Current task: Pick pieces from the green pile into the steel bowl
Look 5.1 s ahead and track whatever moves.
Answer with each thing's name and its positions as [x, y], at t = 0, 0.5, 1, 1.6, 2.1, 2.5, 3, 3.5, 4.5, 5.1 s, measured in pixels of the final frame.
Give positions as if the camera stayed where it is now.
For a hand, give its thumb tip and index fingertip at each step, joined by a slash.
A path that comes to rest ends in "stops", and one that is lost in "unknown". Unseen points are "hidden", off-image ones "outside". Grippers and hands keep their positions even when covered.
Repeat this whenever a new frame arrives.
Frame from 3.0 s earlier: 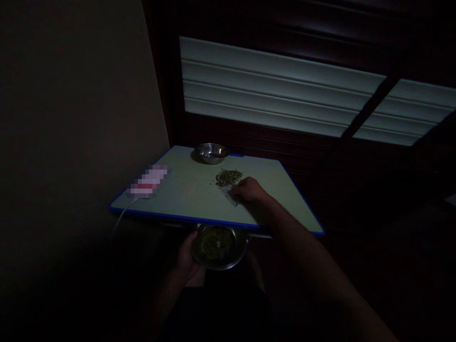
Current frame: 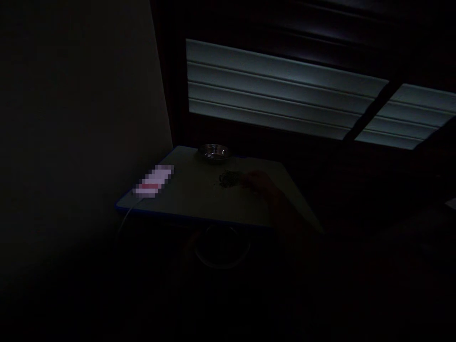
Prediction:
clear plastic scraper: hidden [248, 171] [250, 173] [250, 176] [250, 176] [250, 177] [249, 178] stops
right hand: [241, 176]/[242, 180] [253, 177]/[254, 176] [255, 178]/[254, 174] [256, 179]/[254, 177] [255, 179]/[253, 178] [256, 180]/[253, 179] stops

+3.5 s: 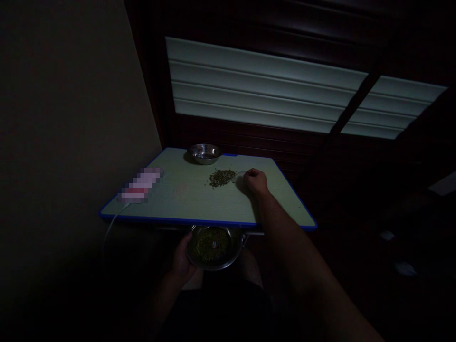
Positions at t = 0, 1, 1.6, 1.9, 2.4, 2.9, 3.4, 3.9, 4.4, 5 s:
right hand: [246, 177]/[244, 178] [243, 180]/[242, 181] [244, 179]/[243, 180] [243, 178]/[242, 178] [243, 178]/[242, 179] [243, 178]/[241, 179] [242, 178]/[241, 179] stops

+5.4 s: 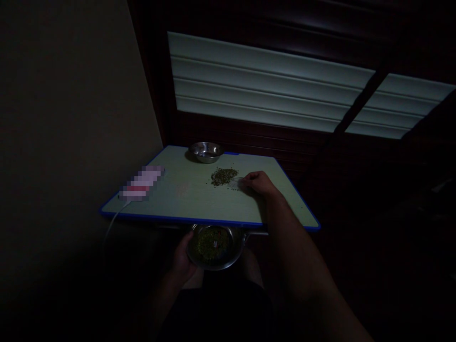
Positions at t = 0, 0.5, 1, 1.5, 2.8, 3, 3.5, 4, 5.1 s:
clear plastic scraper: [235, 183] [229, 188] [222, 192] [226, 180] [219, 185] [217, 188] [223, 184] [233, 179] [232, 178]
small bunch of green pieces: [234, 189] [230, 194] [226, 199] stops
right hand: [242, 182]/[244, 184] [235, 187]/[239, 188] [229, 192]/[233, 192] [230, 185]/[233, 182] [226, 186]/[226, 184] [224, 189]/[225, 187] [230, 182]/[232, 182] [235, 178]/[235, 179] [237, 178]/[237, 179]

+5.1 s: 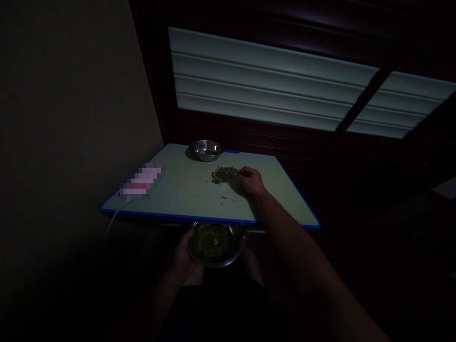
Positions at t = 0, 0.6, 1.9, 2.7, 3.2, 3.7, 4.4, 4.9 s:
clear plastic scraper: [232, 177] [232, 177] [232, 177] [228, 180] [224, 187] [225, 193] [236, 196] [223, 204]
small bunch of green pieces: [225, 199] [225, 199] [225, 199] [225, 199] [225, 199] [225, 199] [225, 199] [218, 207]
right hand: [238, 176]/[237, 177] [238, 176]/[238, 177] [238, 177]/[238, 179] [233, 179]/[235, 181] [231, 186]/[233, 184] [231, 191]/[234, 190] [239, 199]/[241, 193] [227, 205]/[223, 197]

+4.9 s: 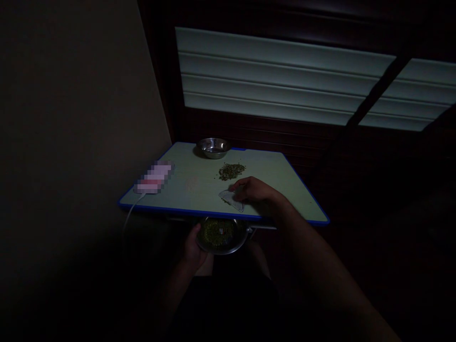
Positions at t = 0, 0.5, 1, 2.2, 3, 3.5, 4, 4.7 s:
steel bowl with green pieces: [222, 234] [222, 234] [222, 235] [231, 237] [230, 239] [230, 238] [234, 239] [234, 239]
clear plastic scraper: [231, 199] [224, 205] [222, 209] [245, 175] [246, 170] [247, 170] [248, 169] [247, 173]
small bunch of green pieces: [227, 202] [219, 210] hidden hidden hidden hidden hidden hidden
left hand: [200, 223]/[207, 219] [200, 222]/[207, 218] [200, 222]/[208, 218] [208, 224]/[215, 221] [209, 226]/[215, 223] [208, 226]/[214, 223] [214, 225]/[219, 222] [215, 225]/[221, 221]
right hand: [235, 200]/[230, 193] [229, 205]/[220, 198] [228, 208]/[218, 201] [248, 177]/[251, 176] [252, 172]/[248, 171] [251, 172]/[249, 171] [253, 171]/[251, 169] [253, 174]/[249, 173]

